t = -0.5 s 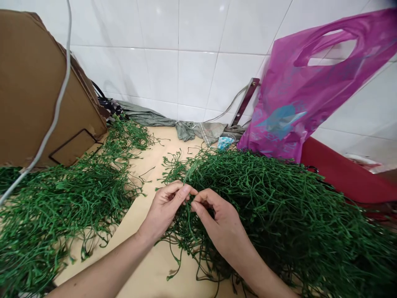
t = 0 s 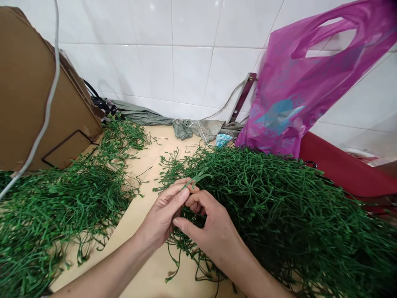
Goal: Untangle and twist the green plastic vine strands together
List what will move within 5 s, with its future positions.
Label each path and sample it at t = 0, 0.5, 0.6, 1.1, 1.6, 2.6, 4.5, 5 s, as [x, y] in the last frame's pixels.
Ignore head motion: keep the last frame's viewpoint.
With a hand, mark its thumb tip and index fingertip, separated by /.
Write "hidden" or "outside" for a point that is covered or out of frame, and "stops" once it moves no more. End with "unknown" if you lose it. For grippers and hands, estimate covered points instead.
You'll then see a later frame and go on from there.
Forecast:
green plastic vine sprig: [190, 186] [195, 199] [196, 200] [199, 192] [201, 190] [189, 185] [80, 153] hidden
left hand: [188, 188]/[195, 189] [192, 195]/[196, 189] [195, 196]/[195, 192] [191, 196]/[197, 193] [194, 195]/[192, 195] [196, 194]/[194, 196] [134, 203]/[136, 219] [172, 208]/[191, 236]
right hand: [182, 215]/[189, 214] [197, 197]/[197, 204] [197, 197]/[198, 203] [195, 196]/[198, 205] [194, 198]/[195, 206] [197, 202]/[191, 209] [182, 226]/[177, 233] [181, 227]/[181, 235]

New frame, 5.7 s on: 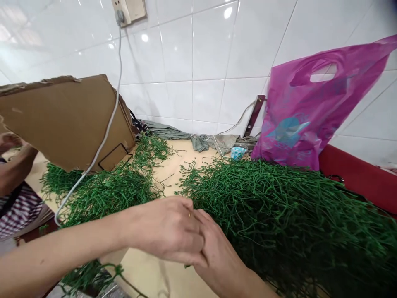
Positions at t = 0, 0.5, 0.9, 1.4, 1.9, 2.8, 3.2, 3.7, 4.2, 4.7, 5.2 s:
tangled bunch of green plastic vine strands: hidden hidden hidden [190, 152] [269, 167] [277, 144] [254, 130] [265, 132] [295, 129] [264, 117] [273, 129]
left hand: [208, 262]/[202, 274] [210, 177]/[210, 178] [153, 183]/[154, 178] [191, 130]/[191, 123] [280, 140]/[278, 135] [284, 145]/[264, 157] [251, 135]/[245, 137] [261, 136]/[251, 136] [231, 117]/[224, 107] [252, 127]/[258, 123] [261, 125]/[266, 139]

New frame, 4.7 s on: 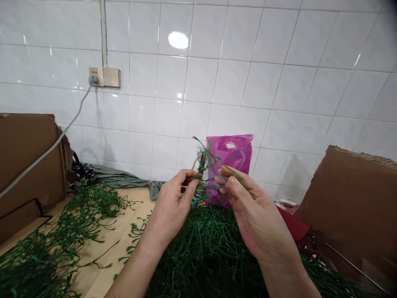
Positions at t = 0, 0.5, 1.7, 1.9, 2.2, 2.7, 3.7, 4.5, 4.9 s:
tangled bunch of green plastic vine strands: [203, 172] [209, 182] [200, 192] [204, 195] [200, 192] [195, 188] [218, 204] [200, 192] [199, 191]
left hand: [197, 180]/[201, 176] [201, 179]/[207, 190] [195, 182]/[192, 197] [203, 191]/[201, 205] [196, 186]/[194, 201] [195, 181]/[191, 198] [215, 197]/[210, 214] [205, 187]/[204, 201] [205, 184]/[202, 201]
right hand: [227, 175]/[222, 170] [233, 175]/[234, 164] [219, 187]/[216, 189] [223, 186]/[219, 190] [218, 187]/[219, 200] [239, 188]/[235, 191] [225, 182]/[226, 194] [233, 179]/[217, 183] [217, 186]/[212, 191]

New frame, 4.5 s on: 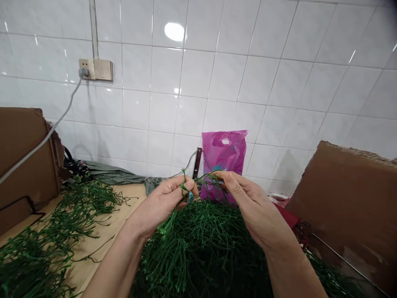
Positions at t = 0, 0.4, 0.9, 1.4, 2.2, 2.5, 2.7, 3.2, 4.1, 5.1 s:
tangled bunch of green plastic vine strands: [192, 187] [192, 186] [196, 189] [194, 193] [190, 191] [200, 192] [206, 198] [192, 192] [196, 188] [197, 190]
left hand: [197, 182]/[196, 196] [197, 179]/[195, 195] [197, 184]/[196, 200] [199, 182]/[196, 201] [205, 185]/[197, 199] [203, 189]/[200, 205] [204, 190]/[200, 207] [197, 182]/[193, 196] [197, 189]/[195, 192] [200, 189]/[196, 192]
right hand: [225, 173]/[210, 178] [210, 181]/[205, 186] [215, 185]/[210, 183] [236, 178]/[236, 181] [209, 182]/[207, 185] [212, 181]/[208, 186] [222, 182]/[218, 185] [225, 174]/[219, 174] [199, 187]/[197, 190] [198, 184]/[197, 185]

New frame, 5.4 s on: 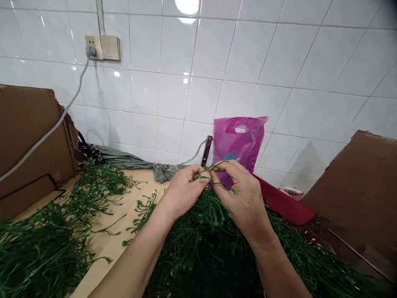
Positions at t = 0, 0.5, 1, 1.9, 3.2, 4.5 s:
tangled bunch of green plastic vine strands: [210, 175] [210, 176] [210, 198] [218, 178] [212, 177] [225, 189]
left hand: [209, 175]/[205, 183] [212, 172]/[205, 185] [220, 174]/[206, 190] [218, 179]/[215, 184] [208, 177]/[206, 185] [228, 177]/[206, 193]
right hand: [214, 173]/[211, 174] [230, 168]/[226, 168] [258, 162]/[249, 165] [225, 165]/[222, 167] [217, 174]/[215, 176] [235, 181]/[222, 193]

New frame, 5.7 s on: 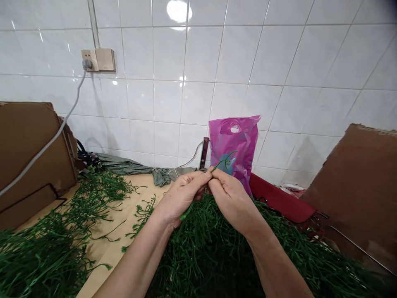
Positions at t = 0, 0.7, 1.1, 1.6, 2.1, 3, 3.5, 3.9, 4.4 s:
tangled bunch of green plastic vine strands: [211, 174] [199, 174] [205, 173] [201, 174] [205, 176] [209, 180] [204, 177] [201, 162] [208, 180]
left hand: [214, 171]/[200, 190] [199, 172]/[206, 172] [206, 173]/[209, 174] [199, 171]/[203, 173] [207, 174]/[204, 180] [209, 183]/[208, 180] [204, 178]/[199, 188] [198, 165]/[192, 179] [208, 181]/[205, 188]
right hand: [211, 178]/[212, 189] [231, 173]/[222, 174] [209, 175]/[207, 179] [206, 174]/[205, 178] [200, 179]/[205, 177] [213, 182]/[213, 182] [205, 180]/[206, 183] [234, 171]/[240, 172] [210, 181]/[205, 182]

